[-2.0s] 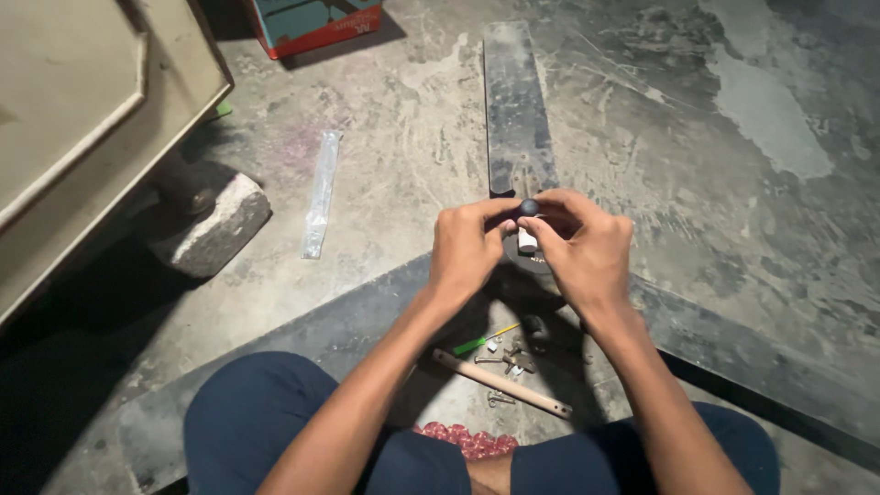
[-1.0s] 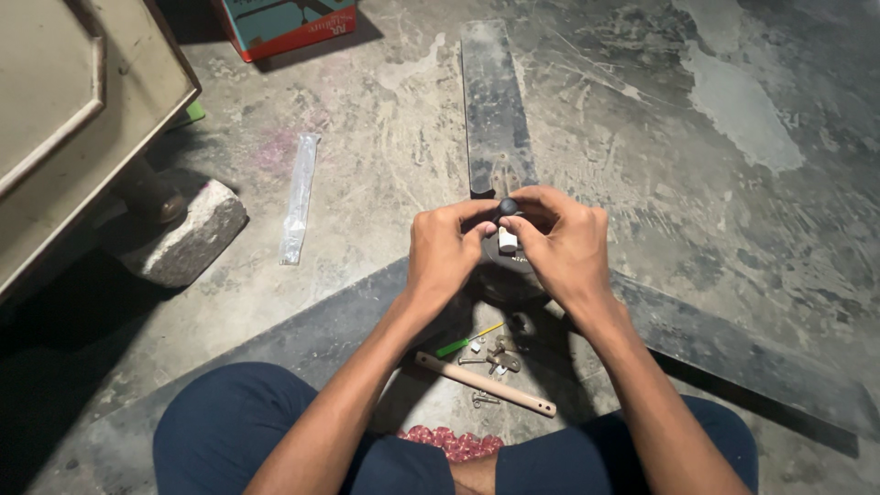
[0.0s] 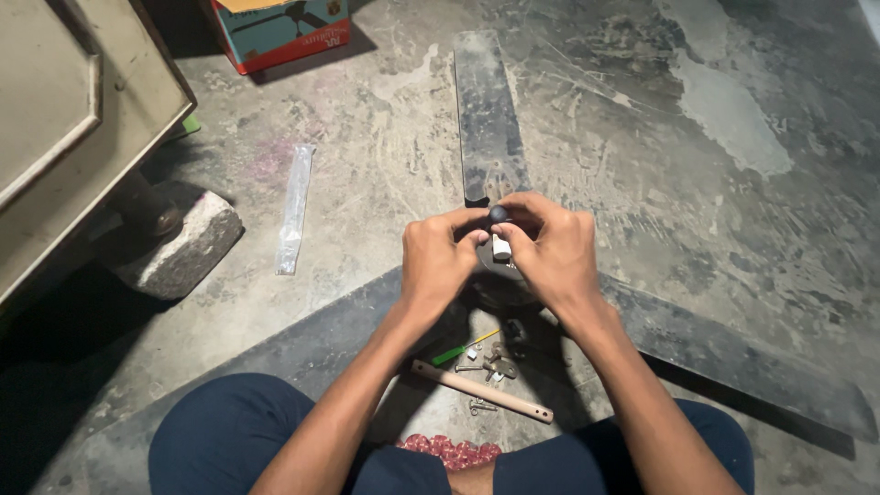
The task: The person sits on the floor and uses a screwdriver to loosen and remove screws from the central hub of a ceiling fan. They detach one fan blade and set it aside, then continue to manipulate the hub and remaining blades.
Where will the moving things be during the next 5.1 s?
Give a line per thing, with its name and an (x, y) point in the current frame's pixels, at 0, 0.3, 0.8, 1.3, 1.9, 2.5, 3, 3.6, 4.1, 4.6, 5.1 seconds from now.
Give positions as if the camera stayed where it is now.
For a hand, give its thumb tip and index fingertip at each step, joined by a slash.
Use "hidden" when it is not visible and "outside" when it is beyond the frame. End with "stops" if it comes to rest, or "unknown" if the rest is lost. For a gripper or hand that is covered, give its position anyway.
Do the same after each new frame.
right hand: (502, 225)/(504, 204) (503, 222)/(506, 202) (474, 221)/(495, 201) (485, 218)/(481, 199) (477, 215)/(496, 198) (494, 220)/(485, 194) (479, 216)/(497, 195) (481, 214)/(493, 194) (482, 214)/(492, 194) (490, 213)/(495, 193) (505, 218)/(494, 193)

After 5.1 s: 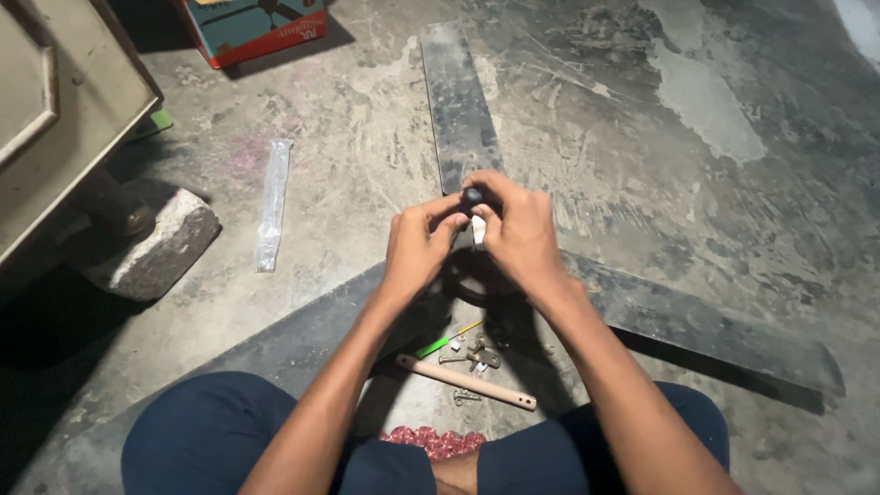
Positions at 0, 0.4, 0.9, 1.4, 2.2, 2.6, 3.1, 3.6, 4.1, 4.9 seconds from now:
black-handled screwdriver: (473, 201) (466, 203) (467, 201) (474, 204) (472, 209) (470, 211) (463, 207) (433, 194) (387, 175) (396, 177)
left hand: (460, 218)/(463, 193) (451, 219)/(455, 197) (463, 217)/(468, 197) (468, 221)/(462, 201) (473, 226)/(480, 209) (456, 227)/(453, 206) (463, 223)/(459, 204) (431, 203)/(438, 185) (393, 171)/(381, 158) (404, 175)/(391, 159)
right hand: (485, 207)/(473, 183) (460, 215)/(468, 181) (478, 207)/(465, 182) (471, 207)/(472, 187) (481, 214)/(470, 190) (460, 221)/(468, 196) (466, 223)/(458, 188) (467, 220)/(469, 193) (448, 261)/(467, 264) (464, 268)/(466, 263)

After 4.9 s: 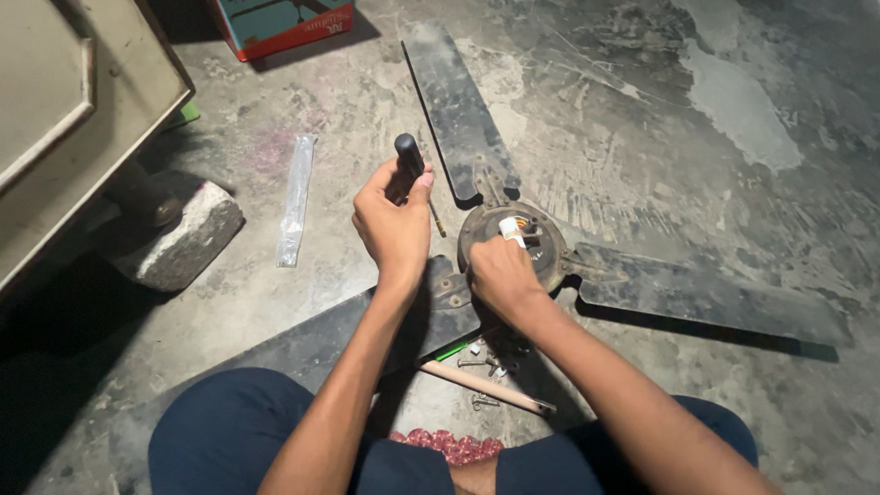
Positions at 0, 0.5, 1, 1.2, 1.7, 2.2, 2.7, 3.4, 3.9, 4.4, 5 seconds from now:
black-handled screwdriver: (419, 177) (422, 179) (423, 178) (424, 179) (425, 180) (426, 179) (428, 180) (430, 179) (427, 179) (427, 179) (385, 256)
left hand: (428, 176)/(416, 159) (430, 176)/(419, 162) (431, 178)/(423, 162) (432, 178)/(422, 163) (430, 180)/(420, 158) (430, 181)/(421, 157) (434, 181)/(425, 159) (436, 181)/(427, 159) (433, 179)/(424, 158) (433, 180)/(425, 160) (401, 268)/(396, 253)

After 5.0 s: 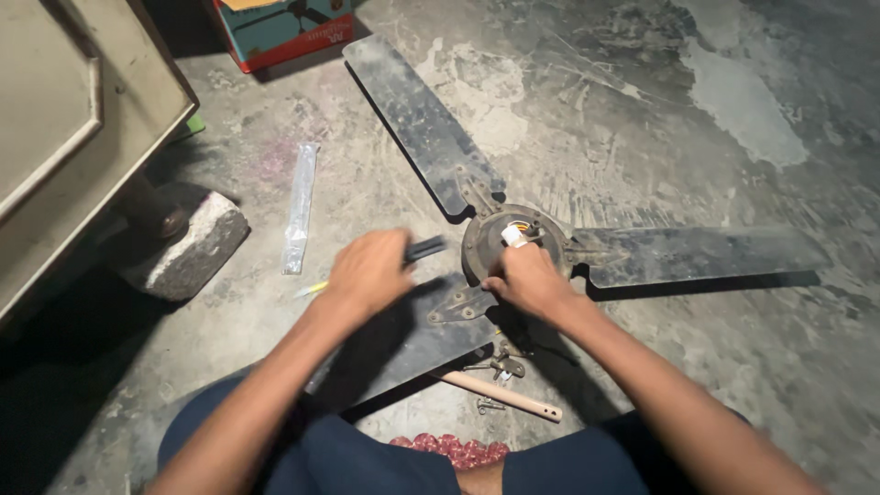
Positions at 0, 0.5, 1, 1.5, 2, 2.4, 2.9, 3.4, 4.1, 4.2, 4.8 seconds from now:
black-handled screwdriver: (392, 260) (382, 280) (386, 280) (382, 277) (382, 276) (375, 274) stops
dark fan blade: (314, 368) (306, 365) (307, 364) (302, 364) (301, 366) (295, 365) (291, 369) (297, 367) (292, 369) stops
left hand: (408, 271)/(402, 257) (409, 301)/(389, 279) (413, 300)/(395, 278) (409, 299)/(395, 275) (404, 296)/(392, 274) (399, 294)/(388, 271) (394, 291)/(384, 268) stops
right hand: (492, 283)/(496, 280) (496, 277)/(504, 274) (503, 273)/(511, 275) (499, 280)/(503, 277) (497, 283)/(486, 277) (497, 271)/(505, 276) (527, 327)/(528, 316) (521, 373)/(520, 359) (508, 348)/(507, 337) (507, 314)/(506, 302) (475, 266)/(478, 257)

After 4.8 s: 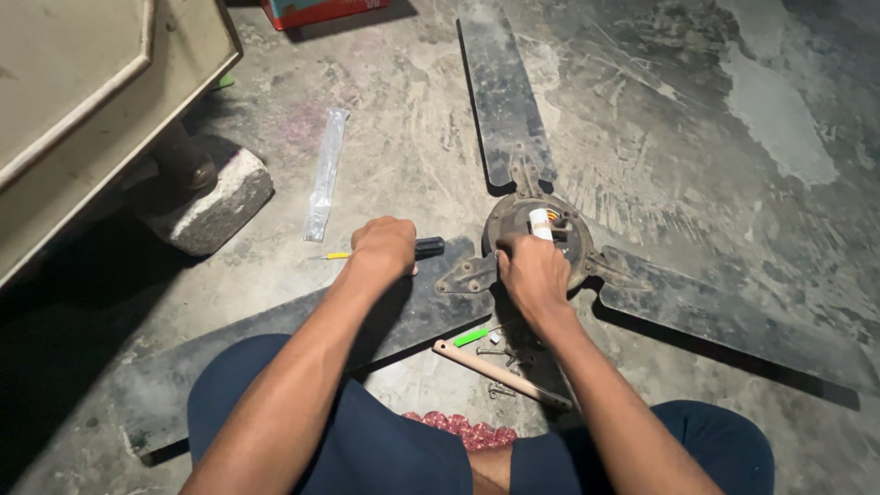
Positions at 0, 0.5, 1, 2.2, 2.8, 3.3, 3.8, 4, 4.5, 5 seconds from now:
black-handled screwdriver: (389, 252) (384, 250) (354, 228) (378, 244) (351, 247) (522, 247) (760, 308) (817, 426) outside outside
dark fan blade: (309, 340) (304, 340) (283, 335) (299, 334) (252, 326) (406, 214) (765, 158) (867, 287) (830, 455) (849, 494)
left hand: (411, 271)/(402, 248) (401, 266)/(396, 246) (364, 229)/(363, 223) (412, 290)/(390, 237) (395, 296)/(367, 201) (528, 282)/(606, 212) (771, 330)/(875, 317) (828, 444)/outside outside outside
right hand: (498, 253)/(501, 244) (527, 304)/(530, 301) (511, 344)/(512, 337) (506, 344)/(505, 341) (513, 339)/(512, 331) (579, 321)/(608, 202) (766, 382)/outside outside outside outside

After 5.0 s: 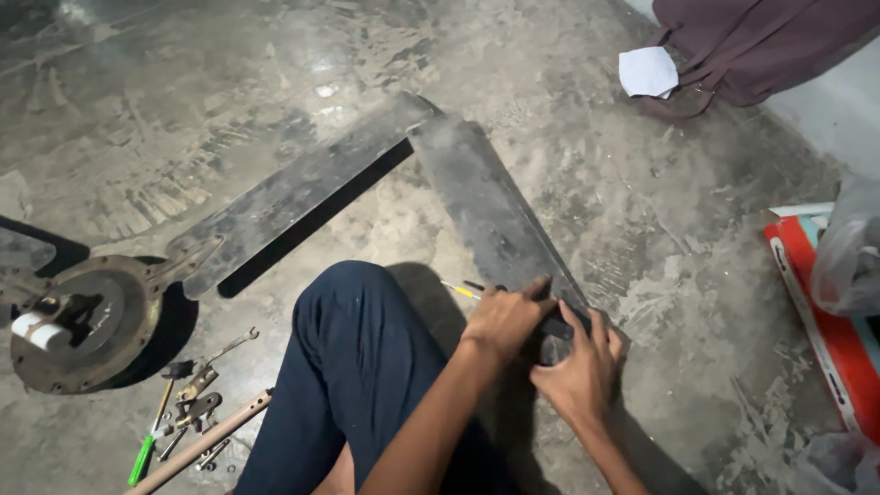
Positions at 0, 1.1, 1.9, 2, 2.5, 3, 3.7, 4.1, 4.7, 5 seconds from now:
black-handled screwdriver: (509, 308) (408, 221) (238, 225) (255, 202) (268, 205) (264, 213) (250, 244) (249, 243) (249, 235) (226, 258)
ceiling fan with round hub: (84, 323) (84, 323) (84, 323) (84, 323) (164, 308) (142, 316) (180, 319) (168, 318) (156, 352) (152, 406)
dark fan blade: (492, 220) (455, 213) stops
left hand: (523, 331)/(551, 302) (429, 230)/(443, 201) (218, 273)/(173, 261) (230, 295)/(222, 299) (281, 272)/(296, 277) (277, 293)/(301, 305) (116, 348)/(149, 354) (152, 335)/(161, 338) (138, 379)/(145, 376) (132, 437)/(143, 428)
right hand: (532, 364)/(562, 302) (424, 241)/(433, 219) (229, 247)/(233, 240) (240, 217)/(244, 199) (256, 210)/(262, 200) (258, 208)/(255, 202) (247, 237)/(248, 236) (241, 239)/(239, 236) (243, 233)/(238, 230) (224, 255)/(225, 226)

